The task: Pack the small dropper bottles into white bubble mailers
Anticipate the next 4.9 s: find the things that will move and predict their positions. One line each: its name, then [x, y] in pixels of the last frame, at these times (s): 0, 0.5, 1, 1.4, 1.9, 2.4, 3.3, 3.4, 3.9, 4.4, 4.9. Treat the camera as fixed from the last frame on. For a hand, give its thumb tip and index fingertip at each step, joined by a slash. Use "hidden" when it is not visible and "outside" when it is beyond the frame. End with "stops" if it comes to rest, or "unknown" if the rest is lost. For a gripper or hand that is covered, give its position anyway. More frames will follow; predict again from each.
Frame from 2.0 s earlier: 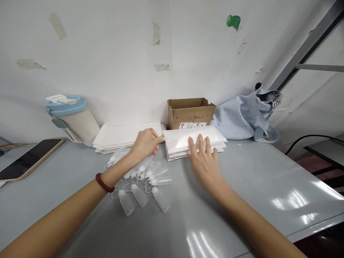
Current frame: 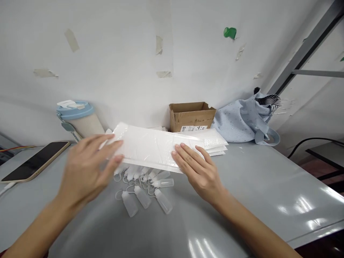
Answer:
white bubble mailer: [156, 149] [132, 170] [161, 194] [161, 183] [174, 166] [174, 170] [160, 165] [162, 165] [161, 182] stops
small clear dropper bottle: [163, 201] [163, 201] [163, 201] [163, 201] [159, 200] [119, 172] hidden hidden hidden hidden hidden
small clear dropper bottle: [142, 197] [142, 197] [142, 197] [142, 197] [142, 197] [142, 197] [144, 200] [146, 200] [127, 175] [150, 185] hidden
left hand: [121, 151]/[121, 140] [103, 174]/[113, 172] [138, 210]/[146, 203] [143, 184]/[140, 200] [163, 217]/[173, 210] [109, 178]/[103, 166] [137, 202]/[149, 199] [136, 202]/[149, 201] [124, 185]/[134, 170] [129, 182]/[134, 178] [126, 180]/[143, 179]
right hand: [184, 161]/[173, 154] [185, 172]/[166, 157] [160, 221]/[147, 180] [174, 193]/[163, 169] [188, 178]/[177, 159] [186, 184]/[173, 160] [180, 178]/[178, 150] [179, 179]/[177, 151] [175, 197]/[161, 166] [174, 197]/[160, 168] [173, 194]/[161, 170]

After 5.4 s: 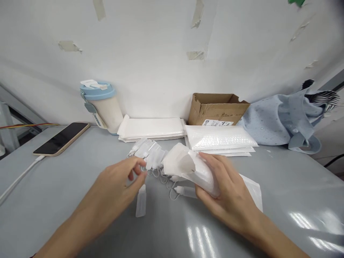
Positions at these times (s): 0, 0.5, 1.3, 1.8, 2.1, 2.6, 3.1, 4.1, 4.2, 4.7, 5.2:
white bubble mailer: [209, 176] [205, 183] [199, 195] [203, 188] [204, 191] [204, 191] [202, 190] [213, 193] [214, 191] [235, 128] [224, 133]
small clear dropper bottle: [141, 201] [144, 185] [165, 190] [173, 180] hidden hidden hidden hidden hidden hidden hidden
left hand: [146, 171]/[146, 168] [144, 173]/[143, 167] [152, 183]/[155, 187] [155, 176]/[157, 187] [159, 181]/[167, 196] [160, 181]/[165, 202] [161, 195]/[174, 192] [160, 183]/[177, 176] [162, 184]/[177, 178] [194, 128]/[194, 138] [191, 126]/[186, 125]
right hand: [200, 181]/[197, 156] [198, 191]/[189, 161] [194, 204]/[181, 173] [197, 197]/[186, 168] [194, 197]/[183, 170] [194, 200]/[182, 172] [194, 199]/[184, 168] [202, 195]/[181, 185] [204, 198]/[187, 186] [223, 197]/[208, 189] [211, 194]/[204, 182]

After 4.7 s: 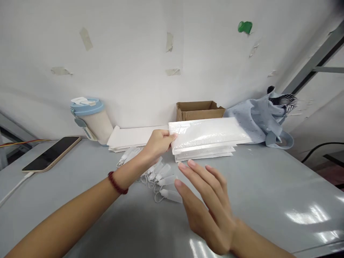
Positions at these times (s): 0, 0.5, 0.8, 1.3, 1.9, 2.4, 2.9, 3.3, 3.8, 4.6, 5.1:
white bubble mailer: [209, 132] [205, 137] stops
white bubble mailer: [138, 136] [138, 136] [138, 136] [140, 134] [129, 124] [152, 188] [149, 184] [192, 202] [197, 176] [190, 193] [190, 171]
small clear dropper bottle: [172, 196] [172, 196] [172, 196] [172, 196] [172, 196] hidden hidden hidden [173, 197] [171, 204] hidden
left hand: [177, 134]/[176, 144] [175, 132]/[172, 132] [173, 134]/[170, 133] [153, 141]/[151, 135] [134, 126]/[142, 121] [154, 206]/[170, 187] [123, 170]/[123, 169] [164, 206]/[168, 197] [160, 202]/[165, 195] [157, 198]/[163, 195] [159, 195]/[162, 186]
right hand: [192, 192]/[177, 186] [184, 191]/[176, 181] [182, 191]/[174, 178] [180, 188]/[171, 182] [182, 179]/[175, 171] [192, 196]/[178, 183] [188, 201]/[173, 176] [178, 227]/[162, 183] [200, 185]/[184, 160] [194, 207]/[169, 180] [199, 187]/[182, 156]

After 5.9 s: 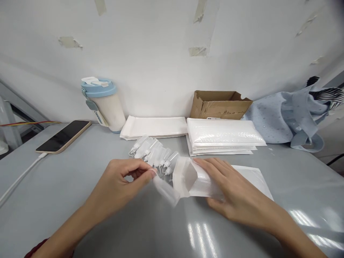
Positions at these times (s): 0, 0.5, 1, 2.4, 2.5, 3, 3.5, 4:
white bubble mailer: [220, 181] [216, 193] [217, 180] [210, 192] [211, 194] [213, 187] [215, 189] [208, 189]
small clear dropper bottle: [172, 167] [172, 167] [172, 168] [182, 199] hidden hidden hidden hidden
left hand: [153, 170]/[152, 180] [176, 197]/[174, 214] [166, 177]/[164, 174] [173, 195]/[181, 200] [174, 195]/[184, 200] [168, 194]/[182, 189] [174, 201]/[188, 192] [169, 179]/[165, 194]
right hand: [213, 193]/[192, 162] [202, 209]/[179, 177] [216, 186]/[201, 153] [211, 207]/[182, 177] [208, 210]/[179, 180] [201, 200]/[183, 174] [199, 198]/[182, 174] [196, 200]/[182, 172]

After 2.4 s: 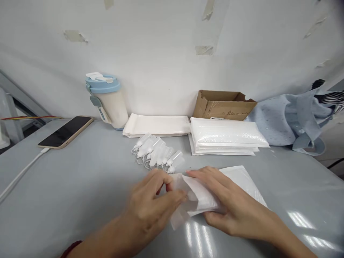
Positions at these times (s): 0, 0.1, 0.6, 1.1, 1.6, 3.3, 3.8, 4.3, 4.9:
white bubble mailer: [215, 192] [216, 194] [218, 187] [219, 189] [212, 188] [243, 203] [241, 176] [248, 177] [248, 177]
left hand: [177, 193]/[185, 199] [178, 194]/[188, 199] [171, 192]/[185, 188] [178, 199]/[191, 191] [172, 177]/[167, 192] [179, 191]/[188, 185] [207, 184]/[202, 190] [206, 179]/[195, 182] [162, 132]/[158, 130]
right hand: [214, 206]/[186, 176] [211, 209]/[183, 179] [204, 199]/[187, 173] [202, 198]/[185, 173] [199, 200]/[186, 171] [214, 210]/[191, 195] [216, 205]/[196, 191] [207, 197]/[192, 194] [203, 192]/[194, 194]

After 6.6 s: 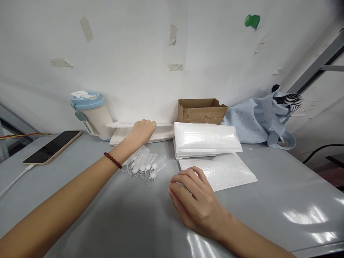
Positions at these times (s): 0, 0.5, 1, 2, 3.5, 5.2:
white bubble mailer: [140, 126] [139, 127] [165, 151] [184, 176] [178, 175] [169, 191]
left hand: [155, 133]/[153, 127] [140, 132]/[153, 122] [121, 143]/[118, 135] [138, 168]/[135, 168] [140, 172]/[140, 175] [136, 174]/[140, 176]
right hand: [174, 189]/[170, 192] [188, 167]/[192, 148] [212, 157]/[197, 149] [185, 182]/[176, 162] [185, 182]/[178, 156] [173, 199]/[163, 177]

